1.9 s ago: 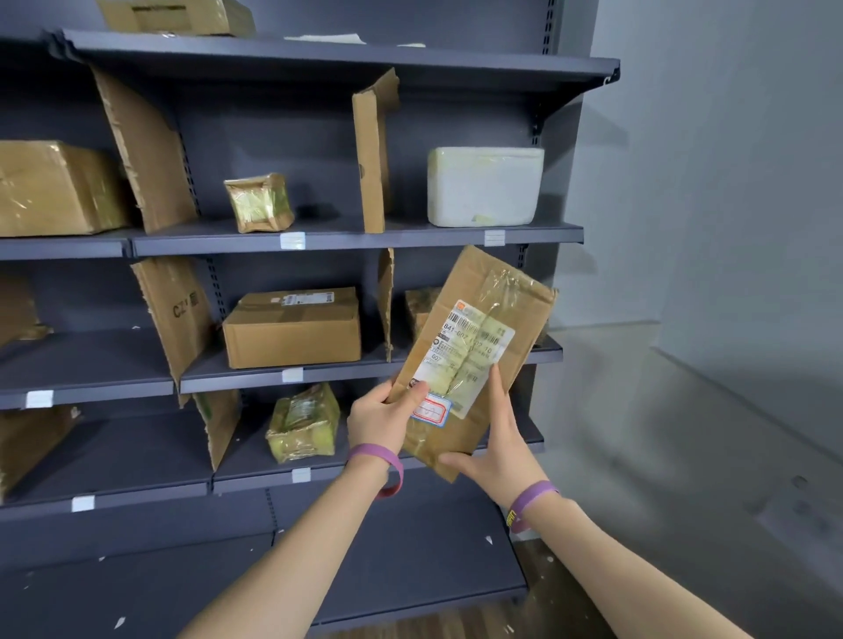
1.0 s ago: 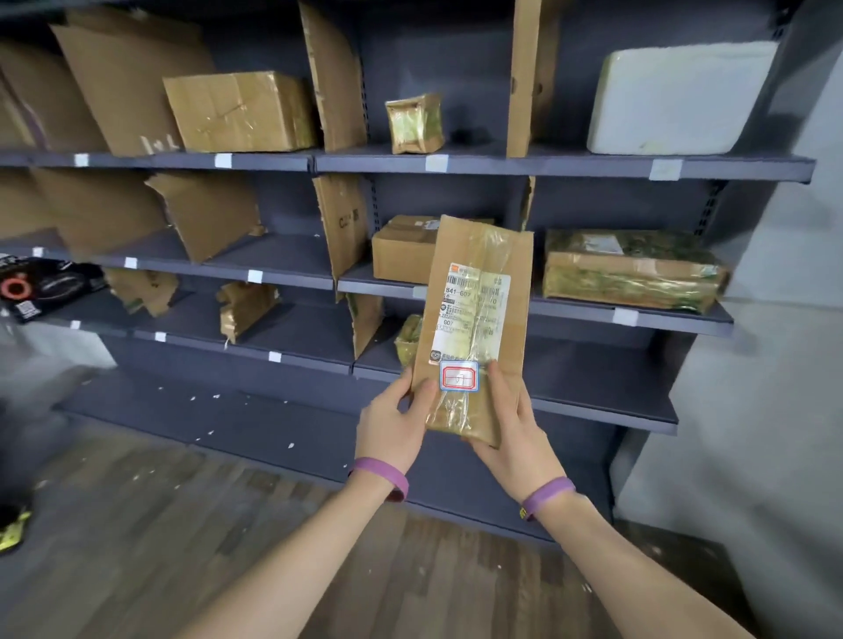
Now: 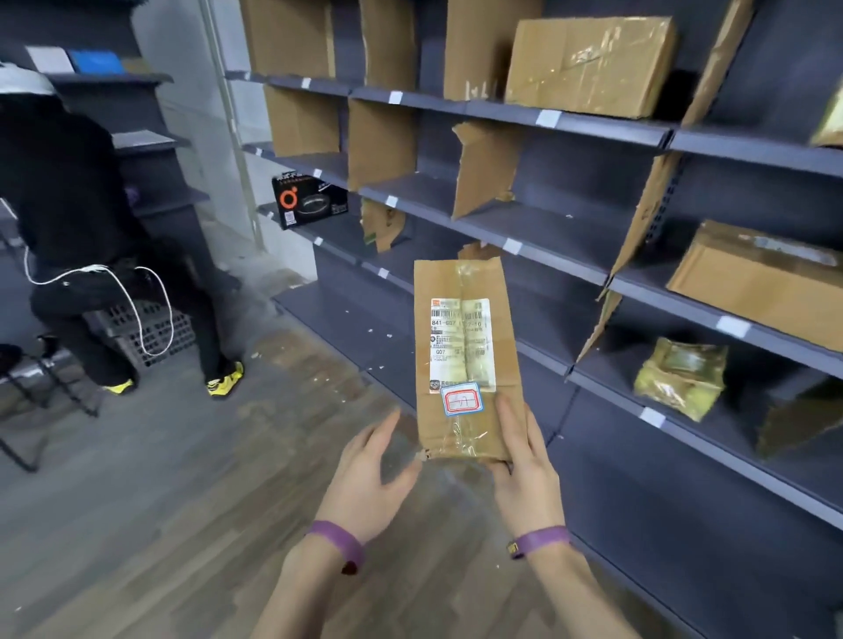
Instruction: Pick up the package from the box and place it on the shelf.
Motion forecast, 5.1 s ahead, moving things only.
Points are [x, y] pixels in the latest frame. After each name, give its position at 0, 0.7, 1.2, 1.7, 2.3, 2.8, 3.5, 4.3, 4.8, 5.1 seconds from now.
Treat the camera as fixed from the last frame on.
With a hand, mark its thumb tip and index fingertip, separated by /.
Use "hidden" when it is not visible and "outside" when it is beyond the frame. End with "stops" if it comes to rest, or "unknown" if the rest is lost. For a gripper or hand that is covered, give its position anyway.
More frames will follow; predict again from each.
long taped cardboard box with blue-edged sticker: [465, 358] [409, 278] [361, 215] [264, 189] [226, 153] [212, 125] [229, 104] [249, 106] [252, 108] [257, 113]
left hand: [418, 457]/[397, 403] [367, 333]/[366, 303] [330, 269]/[330, 246] [246, 226]/[250, 205] [211, 196]/[217, 177] [199, 160]/[203, 146] [215, 127]/[228, 112] [241, 119]/[248, 110] [240, 132]/[243, 118] [244, 144]/[253, 133]
right hand: [494, 466]/[499, 395] [420, 362]/[432, 310] [369, 291]/[382, 247] [279, 256]/[284, 215] [244, 211]/[248, 178] [231, 171]/[235, 144] [236, 136]/[243, 117] [255, 132]/[257, 112] [257, 140]/[254, 116] [260, 152]/[260, 137]

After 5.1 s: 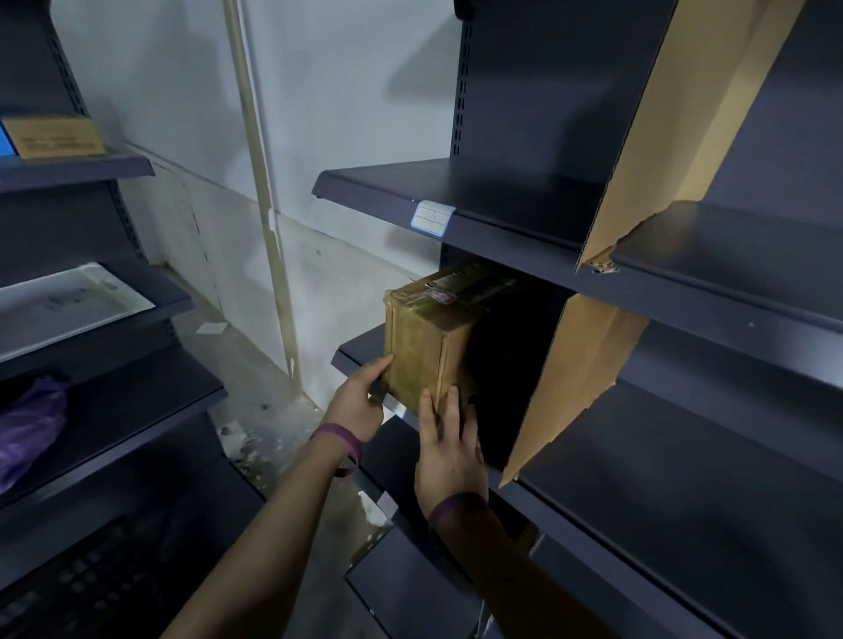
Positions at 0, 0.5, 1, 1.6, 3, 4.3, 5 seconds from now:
left hand: [367, 399]/[392, 355] [397, 396]/[406, 351] [418, 457]/[411, 418] unknown
right hand: [432, 442]/[430, 386] [431, 431]/[436, 372] [438, 550]/[439, 460] unknown

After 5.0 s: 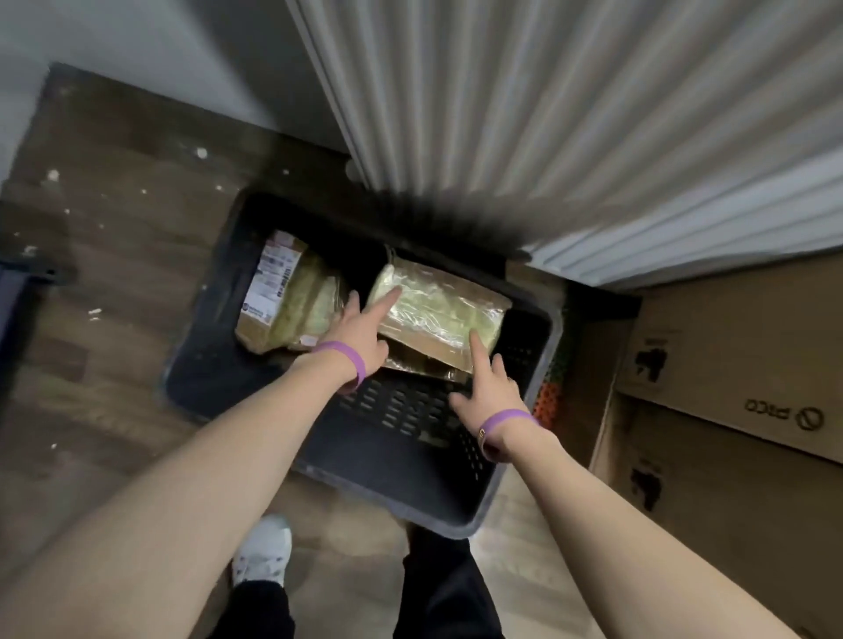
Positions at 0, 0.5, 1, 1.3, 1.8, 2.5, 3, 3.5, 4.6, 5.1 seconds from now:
worn cardboard box with black print and yellow-green tape: [440, 311] [400, 319] hidden hidden hidden hidden hidden hidden hidden hidden
left hand: [378, 338]/[398, 284] [330, 377]/[322, 293] unknown
right hand: [456, 391]/[471, 329] [449, 445]/[470, 337] unknown

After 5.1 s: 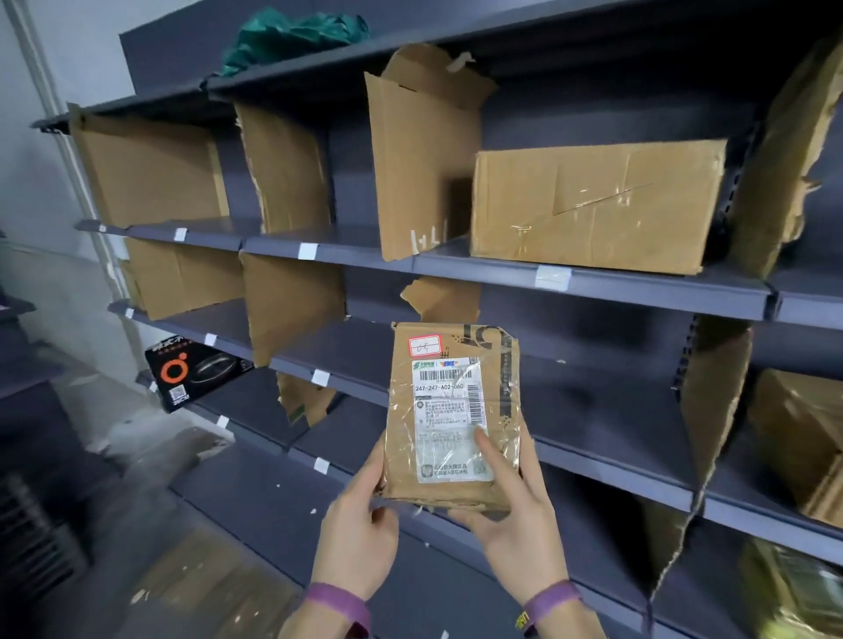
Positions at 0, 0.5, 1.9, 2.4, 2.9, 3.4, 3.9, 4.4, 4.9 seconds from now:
worn cardboard box with black print and yellow-green tape: [452, 415] [274, 366] [122, 200] [144, 180] [165, 200] [164, 203] [164, 203] [164, 203] hidden
left hand: [379, 509]/[402, 430] [232, 451]/[233, 379] [115, 251]/[98, 207] [146, 211]/[138, 177] [170, 210]/[163, 184] [162, 232]/[158, 206] [177, 243]/[176, 215] [178, 256]/[192, 235] [229, 377]/[251, 344]
right hand: [455, 516]/[464, 435] [288, 443]/[291, 378] [140, 252]/[137, 208] [159, 213]/[162, 176] [176, 200]/[187, 174] [186, 239]/[193, 217] [180, 246]/[198, 228] [194, 260]/[206, 237] [245, 394]/[270, 369]

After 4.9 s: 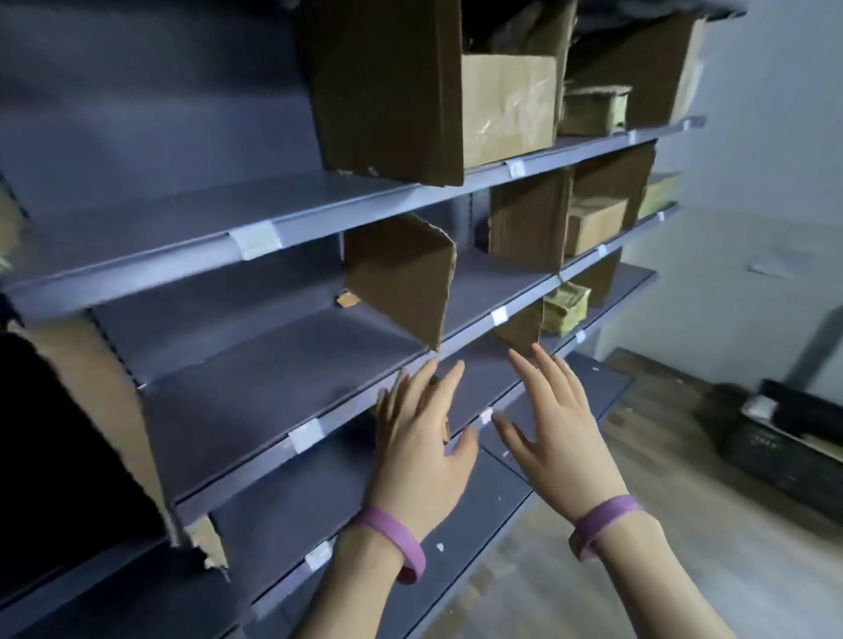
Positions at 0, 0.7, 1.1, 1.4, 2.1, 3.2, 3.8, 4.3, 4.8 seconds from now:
cardboard box with orange tape stripe: hidden [830, 455] [830, 455] [830, 455] [830, 455] [830, 455] [835, 454] outside outside
left hand: [472, 418]/[461, 354] [772, 353]/[773, 312] outside outside outside outside [820, 456]/[819, 440] outside outside
right hand: [495, 414]/[510, 351] [788, 369]/[817, 332] outside outside outside outside outside outside outside

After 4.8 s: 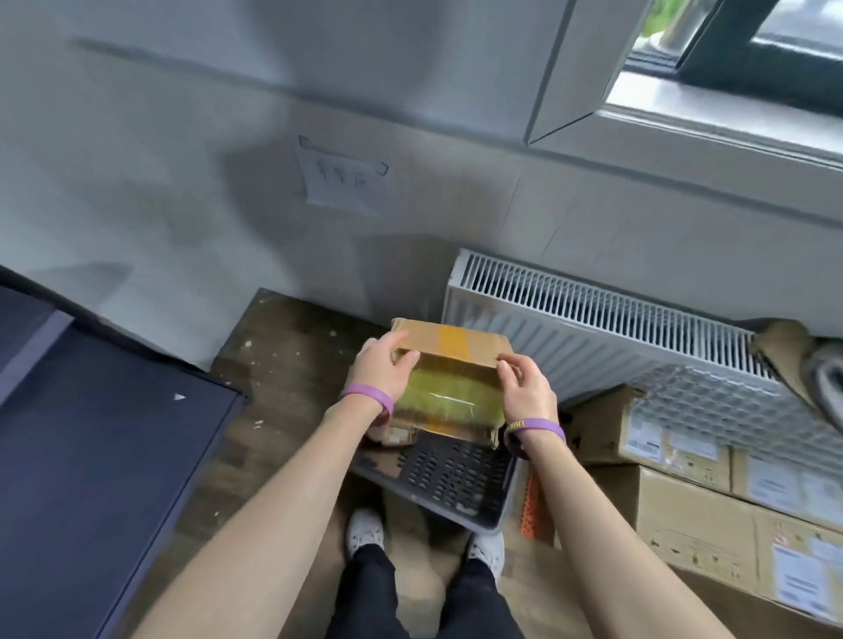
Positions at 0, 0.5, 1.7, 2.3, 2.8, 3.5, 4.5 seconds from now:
cardboard box with orange tape stripe: [448, 379] [462, 326] [441, 300] [340, 291] [236, 334] [100, 364] outside
left hand: [414, 350]/[406, 330] [418, 363]/[378, 289] [384, 302]/[365, 313] [272, 313]/[249, 282] [129, 296]/[128, 267] [124, 478]/[24, 418] unknown
right hand: [501, 361]/[496, 358] [496, 387]/[560, 301] [492, 314]/[522, 292] [429, 275]/[440, 256] [260, 325]/[288, 317] [177, 454]/[164, 331] outside

